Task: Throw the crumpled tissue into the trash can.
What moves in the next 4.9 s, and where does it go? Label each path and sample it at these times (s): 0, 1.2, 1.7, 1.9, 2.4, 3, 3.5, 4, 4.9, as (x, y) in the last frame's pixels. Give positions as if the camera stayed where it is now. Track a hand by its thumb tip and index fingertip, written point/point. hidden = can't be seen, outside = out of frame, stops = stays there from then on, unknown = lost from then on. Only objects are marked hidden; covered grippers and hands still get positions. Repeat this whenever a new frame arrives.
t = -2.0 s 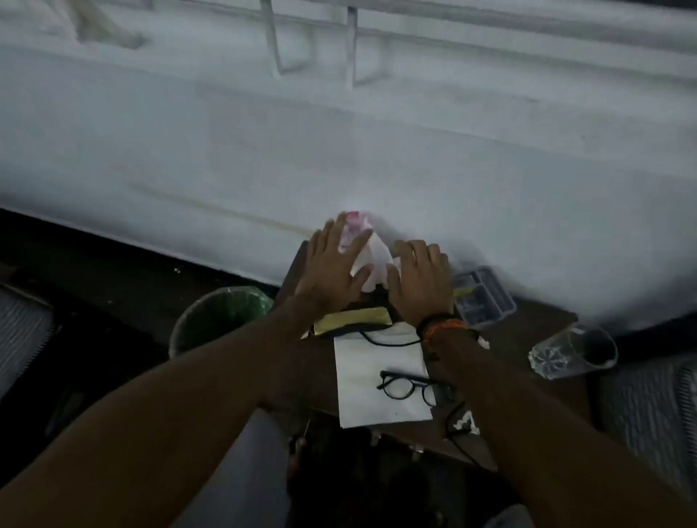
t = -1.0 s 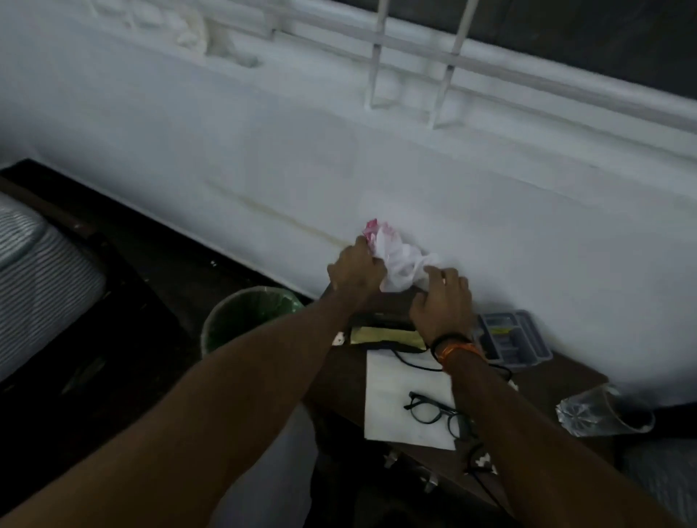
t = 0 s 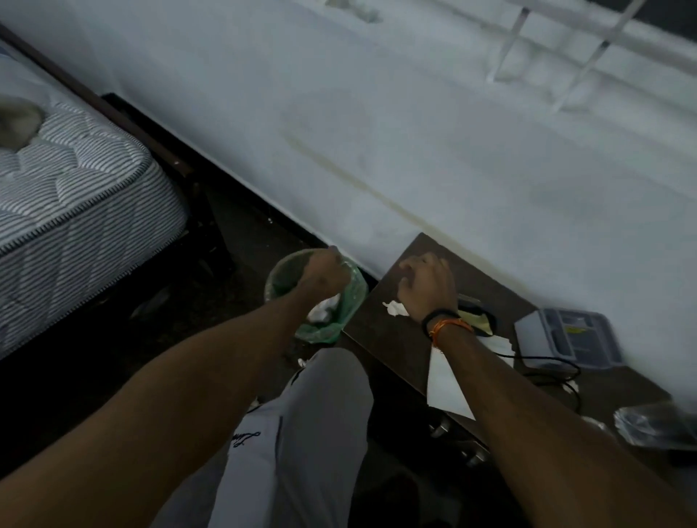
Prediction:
small white paper scrap: (395, 308) (393, 298) (469, 339) (482, 356) (510, 400) hidden hidden hidden hidden
small white paper scrap: (571, 386) (568, 386) (564, 382) (558, 386) (603, 408) (601, 444) (540, 371) (383, 290) hidden
small white paper scrap: (546, 452) (546, 452) (546, 452) (546, 452) (546, 452) (555, 457) (516, 384) hidden hidden
left hand: (343, 265)/(341, 272) (409, 312)/(403, 315) (500, 355)/(493, 357) (525, 380)/(520, 371) (554, 435)/(552, 429) (554, 458)/(551, 446) (523, 402)/(510, 399) (337, 306)/(342, 308) (290, 297)/(295, 273)
right hand: (410, 280)/(405, 269) (583, 415)/(574, 404) (592, 397)/(581, 378) (574, 401)/(563, 385) (629, 425)/(615, 418) (629, 466)/(621, 449) (553, 389)/(551, 387) (381, 299)/(381, 298) (314, 294)/(314, 288)

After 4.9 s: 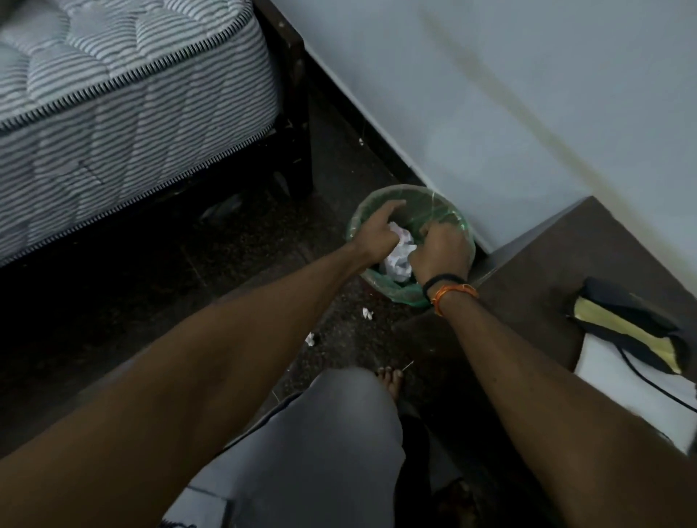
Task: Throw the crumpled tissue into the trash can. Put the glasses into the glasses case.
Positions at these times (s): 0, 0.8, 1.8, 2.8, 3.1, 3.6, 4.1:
small white paper scrap: (367, 314) (369, 308) (352, 277) hidden hidden hidden hidden
left hand: (391, 242)/(402, 212) (321, 341)/(321, 329) (351, 273)/(338, 266) (456, 249)/(464, 239) (596, 303)/(589, 295) (674, 382)/(685, 384) (618, 361)/(632, 349)
right hand: (425, 245)/(425, 238) (358, 331)/(358, 312) (353, 281)/(353, 285) (492, 246)/(481, 239) (618, 304)/(598, 303) outside (679, 479)/outside

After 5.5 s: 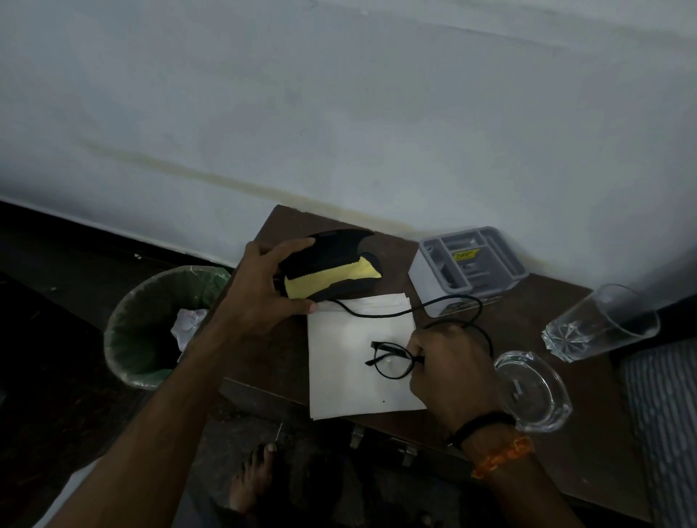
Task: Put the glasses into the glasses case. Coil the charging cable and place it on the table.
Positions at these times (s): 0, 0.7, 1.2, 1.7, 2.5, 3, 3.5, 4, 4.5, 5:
black-framed glasses: (401, 360) (348, 298) (345, 304) (371, 288) hidden hidden hidden hidden hidden hidden
black glasses case with yellow lining: (330, 267) (364, 285) (359, 288) (378, 280) (358, 282) (340, 264) (326, 245) (316, 242) stops
black charging cable: (454, 314) (454, 314) (454, 314) (454, 314) (454, 314) (454, 314) (454, 314) (454, 314) (370, 313) (398, 288)
left hand: (316, 309)/(309, 239) (330, 338)/(339, 245) (321, 335)/(331, 247) (338, 322)/(348, 249) (309, 273)/(313, 252) (275, 253)/(272, 258) (276, 298)/(279, 292) (279, 306)/(280, 295) (293, 305)/(299, 287) (312, 281)/(309, 275)
right hand: (428, 368)/(418, 366) (380, 292)/(372, 280) (377, 294)/(366, 272) (455, 242)/(435, 240) (393, 286)/(396, 263) (370, 263)/(376, 252) (348, 247)/(368, 239) (340, 255)/(364, 240) (407, 297)/(401, 293) (433, 325)/(427, 300)

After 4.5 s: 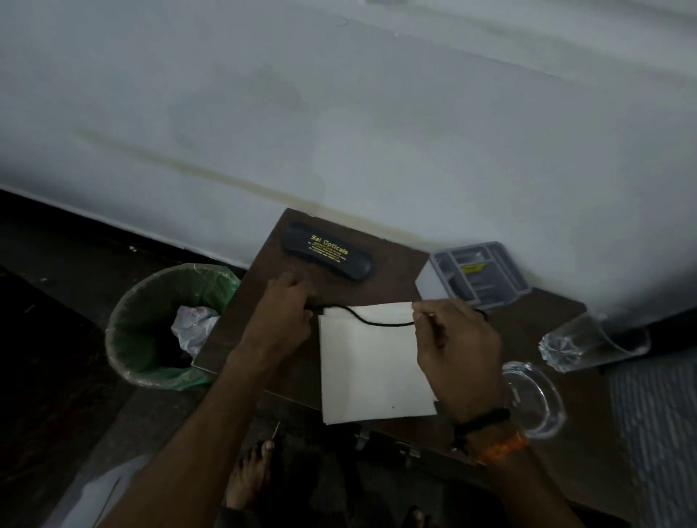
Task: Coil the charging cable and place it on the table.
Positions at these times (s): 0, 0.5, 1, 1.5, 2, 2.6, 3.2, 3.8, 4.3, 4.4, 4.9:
black charging cable: (381, 323) (401, 297) (405, 289) (430, 335) (410, 295) (405, 301) (438, 320) (409, 302) (409, 299) (422, 307) (438, 324)
left hand: (306, 313)/(312, 295) (331, 293)/(329, 287) (389, 328)/(408, 308) (451, 348)/(476, 363) (458, 322)/(492, 299) (419, 304)/(431, 259) (453, 345)/(480, 347) (428, 305)/(448, 289) (429, 307)/(440, 281) (438, 319)/(451, 299) (455, 346)/(487, 345)
right hand: (424, 313)/(418, 308) (448, 341)/(443, 317) (465, 304)/(461, 282) (513, 327)/(509, 292) (490, 329)/(471, 300) (432, 334)/(436, 346) (501, 314)/(490, 310) (441, 337)/(434, 346) (447, 346)/(444, 351) (455, 344)/(444, 344) (513, 313)/(493, 309)

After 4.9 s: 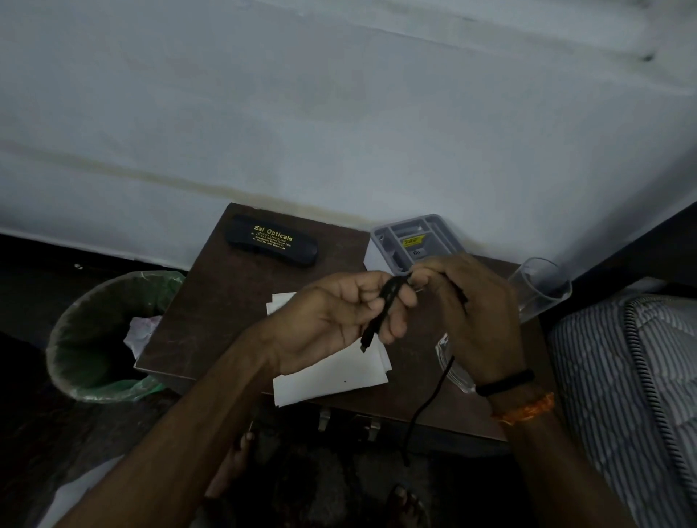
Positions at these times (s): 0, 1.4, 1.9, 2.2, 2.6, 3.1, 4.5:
black charging cable: (388, 299) (392, 305) (355, 280) (371, 288) (386, 299) (354, 285) (379, 315)
left hand: (380, 306)/(410, 301) (391, 298)/(416, 305) (359, 279)/(371, 263) (370, 290)/(386, 288) (384, 293)/(404, 309) (355, 267)/(377, 265) (382, 291)/(375, 299)
right hand: (430, 268)/(416, 269) (428, 268)/(418, 290) (359, 317)/(366, 331) (397, 279)/(396, 299) (424, 275)/(416, 286) (362, 331)/(370, 346) (397, 295)/(395, 306)

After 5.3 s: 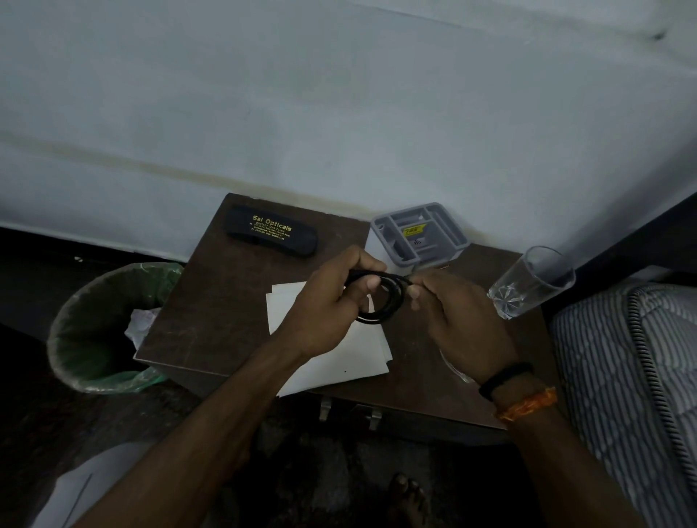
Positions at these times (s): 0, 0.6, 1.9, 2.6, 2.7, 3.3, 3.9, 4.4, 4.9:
black charging cable: (377, 296) (389, 297) (372, 294) (374, 292) (371, 290) (386, 290) (380, 296) (362, 298) (342, 266)
left hand: (373, 278)/(382, 275) (386, 284)/(394, 276) (352, 285)/(366, 249) (369, 271)/(386, 264) (366, 269)/(380, 262) (374, 293)/(390, 261) (369, 290)/(367, 271) (351, 274)/(337, 271) (311, 303)/(301, 288)
right hand: (417, 284)/(412, 299) (427, 263)/(419, 264) (377, 288)/(376, 276) (413, 267)/(408, 294) (381, 279)/(385, 276) (393, 286)/(390, 267) (390, 297)/(394, 276) (373, 303)/(373, 301) (349, 271)/(362, 265)

